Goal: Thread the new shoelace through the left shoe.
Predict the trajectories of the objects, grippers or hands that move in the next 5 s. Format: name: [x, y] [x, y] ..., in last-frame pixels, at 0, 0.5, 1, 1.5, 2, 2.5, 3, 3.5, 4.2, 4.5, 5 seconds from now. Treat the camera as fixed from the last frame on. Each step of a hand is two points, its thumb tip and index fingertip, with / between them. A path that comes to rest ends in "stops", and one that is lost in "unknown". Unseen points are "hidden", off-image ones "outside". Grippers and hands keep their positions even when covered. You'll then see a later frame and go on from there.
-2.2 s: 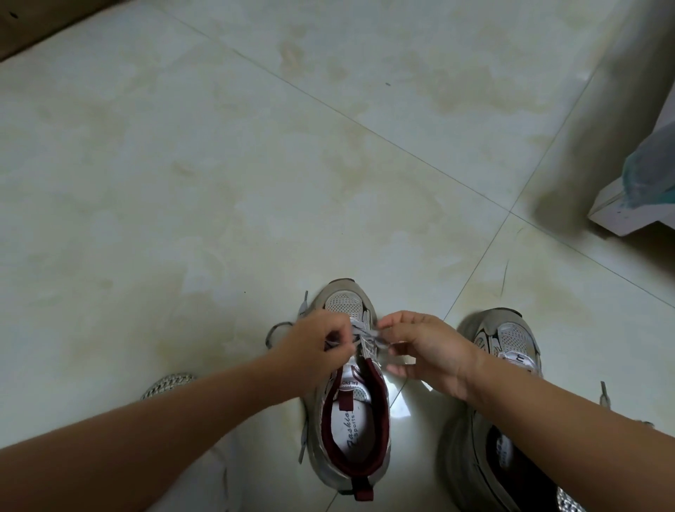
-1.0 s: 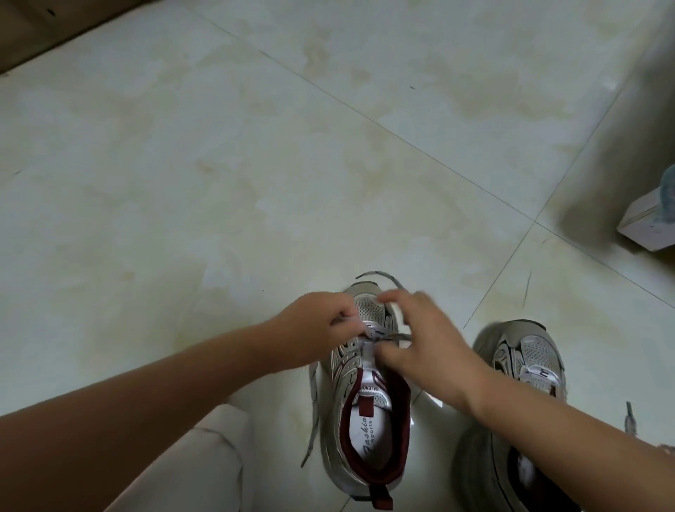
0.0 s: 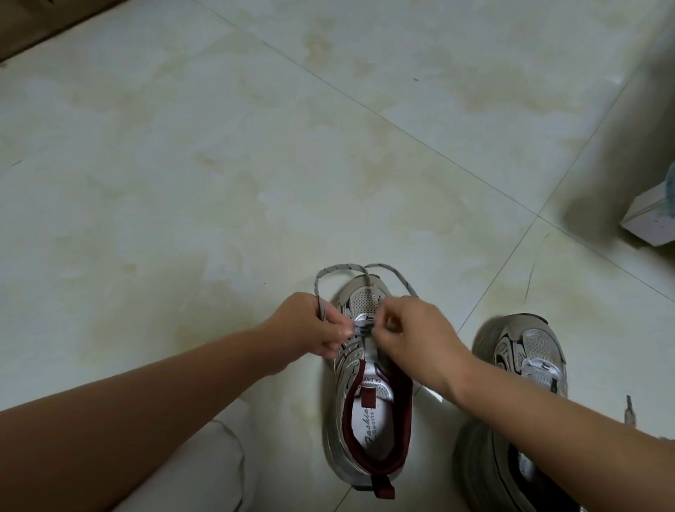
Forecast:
gray patterned shoelace: [362, 322] [358, 322] [359, 320] [363, 317] [355, 317] [357, 320] [351, 328] [390, 324] [393, 327] [383, 332] [374, 329]
left hand: [348, 334]/[350, 334] [339, 327]/[336, 335] [342, 336]/[334, 332] [349, 332]/[337, 329] [347, 316]/[324, 330] [353, 322]/[341, 331] [365, 341]/[350, 337] [351, 342]/[338, 338] [347, 334]/[351, 327] [351, 335]/[353, 334] [353, 334]/[360, 334]
right hand: [374, 321]/[373, 323] [363, 333]/[355, 333] [360, 335]/[352, 330] [363, 338]/[354, 334] [363, 341]/[357, 344] [358, 338]/[352, 336] [365, 337]/[356, 338] [493, 227]/[499, 233] [476, 295]/[493, 323] [403, 345]/[401, 341] [378, 333]/[384, 347]

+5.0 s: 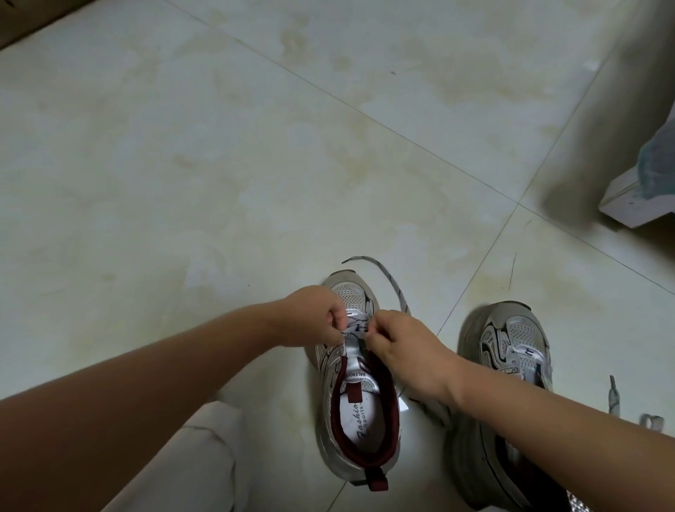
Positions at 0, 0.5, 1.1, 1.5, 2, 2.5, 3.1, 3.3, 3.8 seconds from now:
silver sneaker with red lining: [355, 378] [358, 378] [353, 373] [353, 371] [347, 367] [345, 369] [337, 364] [334, 358] [334, 358]
gray patterned shoelace: [359, 325] [359, 326] [358, 319] [355, 319] [346, 317] [341, 313] [339, 306] [338, 304] [336, 298]
left hand: [338, 331]/[345, 331] [336, 333]/[348, 322] [336, 311]/[337, 303] [329, 303]/[329, 312] [338, 311]/[327, 327] [326, 306]/[331, 311] [333, 284]/[329, 298] [336, 281]/[331, 285] [318, 290]/[318, 303]
right hand: [362, 329]/[368, 342] [365, 331]/[381, 349] [356, 323]/[374, 345] [356, 326]/[374, 345] [353, 320]/[371, 340] [348, 313]/[365, 333] [337, 317]/[354, 327] [335, 314]/[351, 320] [344, 313]/[359, 329]

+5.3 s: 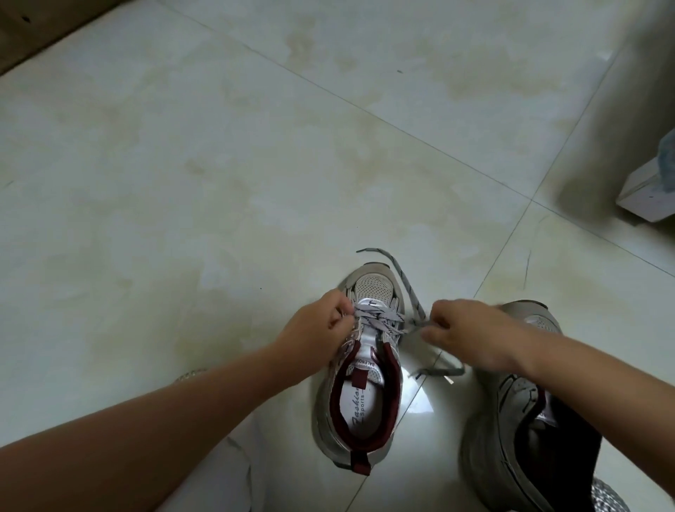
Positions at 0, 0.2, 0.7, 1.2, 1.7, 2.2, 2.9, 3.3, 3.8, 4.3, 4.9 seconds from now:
gray patterned shoelace: [384, 320] [380, 321] [375, 320] [358, 318] [361, 315] [397, 287] [361, 304] [361, 306] [356, 294] [383, 225] [375, 227]
left hand: [350, 317]/[354, 317] [353, 316]/[359, 316] [358, 298]/[362, 303] [343, 310]/[348, 302] [359, 335]/[349, 303] [379, 324]/[372, 318] [292, 174]/[280, 206] [355, 279]/[363, 248] [355, 207]/[362, 224] [376, 317]/[365, 325] [376, 331]/[374, 321]
right hand: [417, 322]/[431, 329] [373, 339]/[391, 332] [367, 342]/[379, 323] [370, 319]/[378, 332] [382, 320]/[385, 338] [413, 260]/[404, 258] [441, 257]/[438, 270] [388, 237]/[388, 242] [397, 316]/[416, 333] [408, 303]/[408, 303] [405, 325]/[399, 319]

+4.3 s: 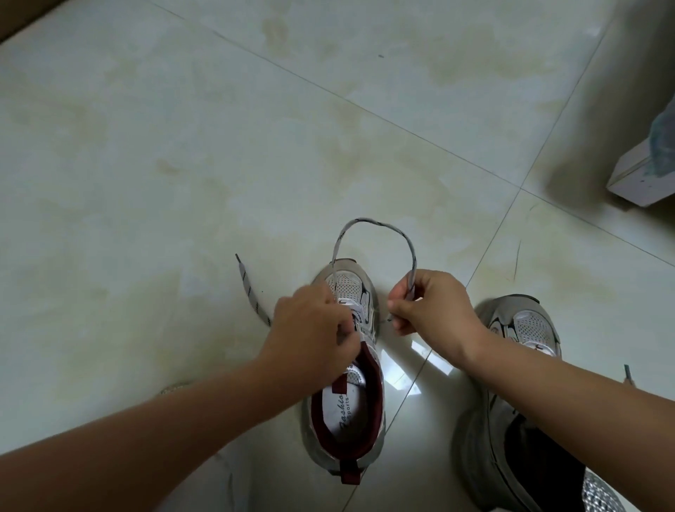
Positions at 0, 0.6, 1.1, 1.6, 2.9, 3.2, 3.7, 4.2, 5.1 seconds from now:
gray patterned shoelace: [364, 224] [355, 227] [351, 227] [346, 234] [339, 308] [344, 320] [342, 320] [352, 322] [353, 301]
left hand: [359, 323]/[349, 330] [361, 336]/[359, 324] [358, 334]/[357, 319] [359, 332]/[358, 321] [255, 216]/[248, 221] [308, 323]/[310, 313] [343, 304]/[335, 324] [318, 331]/[319, 319] [313, 295]/[302, 313]
right hand: [393, 305]/[392, 306] [391, 328]/[383, 325] [390, 312]/[386, 314] [381, 326]/[381, 327] [361, 338]/[371, 315] [364, 335]/[364, 317] [366, 337]/[350, 314] [433, 268]/[429, 291] [364, 242]/[366, 267]

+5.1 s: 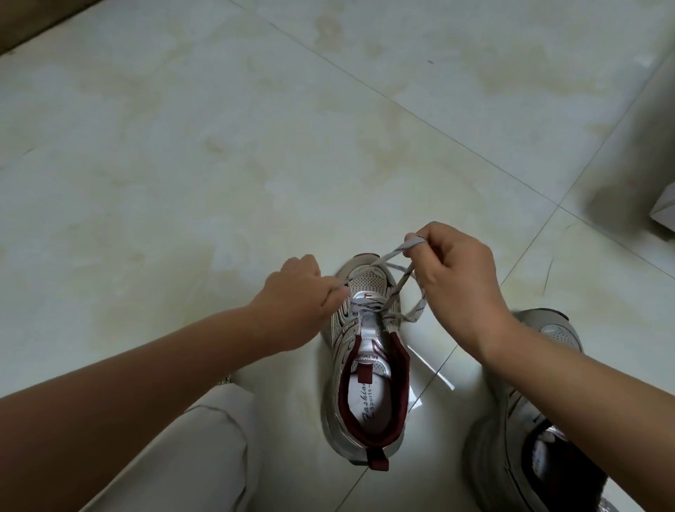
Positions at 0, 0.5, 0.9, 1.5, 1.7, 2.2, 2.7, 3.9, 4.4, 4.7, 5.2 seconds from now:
silver sneaker with red lining: [366, 360] [364, 361] [363, 360] [370, 357] [369, 356] [368, 356] [371, 355] [368, 357] [371, 355] [372, 351] [377, 342]
gray patterned shoelace: [386, 290] [369, 294] [368, 296] [363, 302] [372, 302] [377, 309] [373, 309] [368, 311] [369, 311] [379, 304] [388, 302]
left hand: [347, 280]/[331, 298] [345, 318]/[344, 320] [352, 311]/[348, 318] [368, 333]/[339, 318] [356, 324]/[334, 317] [345, 317]/[347, 313] [357, 314]/[356, 317] [359, 306]/[354, 302] [361, 324]/[357, 316] [368, 321]/[372, 315] [381, 303]/[374, 310]
right hand: [407, 232]/[405, 257] [360, 323]/[360, 330] [359, 326]/[354, 325] [377, 321]/[373, 328] [420, 241]/[433, 247] [428, 305]/[446, 326] [374, 325]/[390, 323] [371, 310]/[381, 315] [385, 305]/[394, 312] [386, 298]/[396, 304] [400, 282]/[409, 291]

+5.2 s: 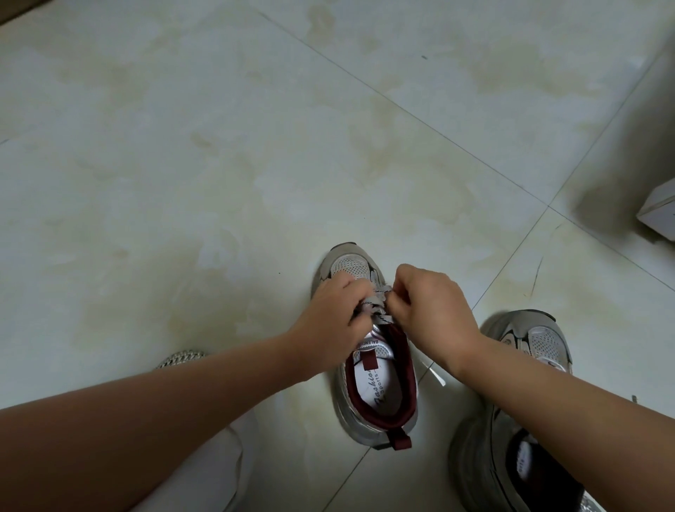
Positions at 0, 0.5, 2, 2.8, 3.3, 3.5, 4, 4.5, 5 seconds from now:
gray patterned shoelace: [378, 304] [366, 296] [378, 288] [352, 288] [357, 295] [354, 289] [361, 296] [373, 289] [371, 287]
left hand: [370, 305]/[363, 312] [373, 298]/[366, 289] [369, 278]/[372, 297] [270, 232]/[287, 221] [379, 250]/[393, 269] [376, 190]/[384, 224] [358, 244]/[350, 240] [390, 313]/[374, 314] [370, 313]/[373, 308]
right hand: [390, 284]/[399, 293] [369, 302]/[391, 309] [371, 279]/[381, 277] [456, 243]/[445, 246] [394, 229]/[391, 232] [399, 251]/[425, 280] [409, 285]/[401, 301] [375, 307]/[387, 306] [368, 309]/[390, 314]

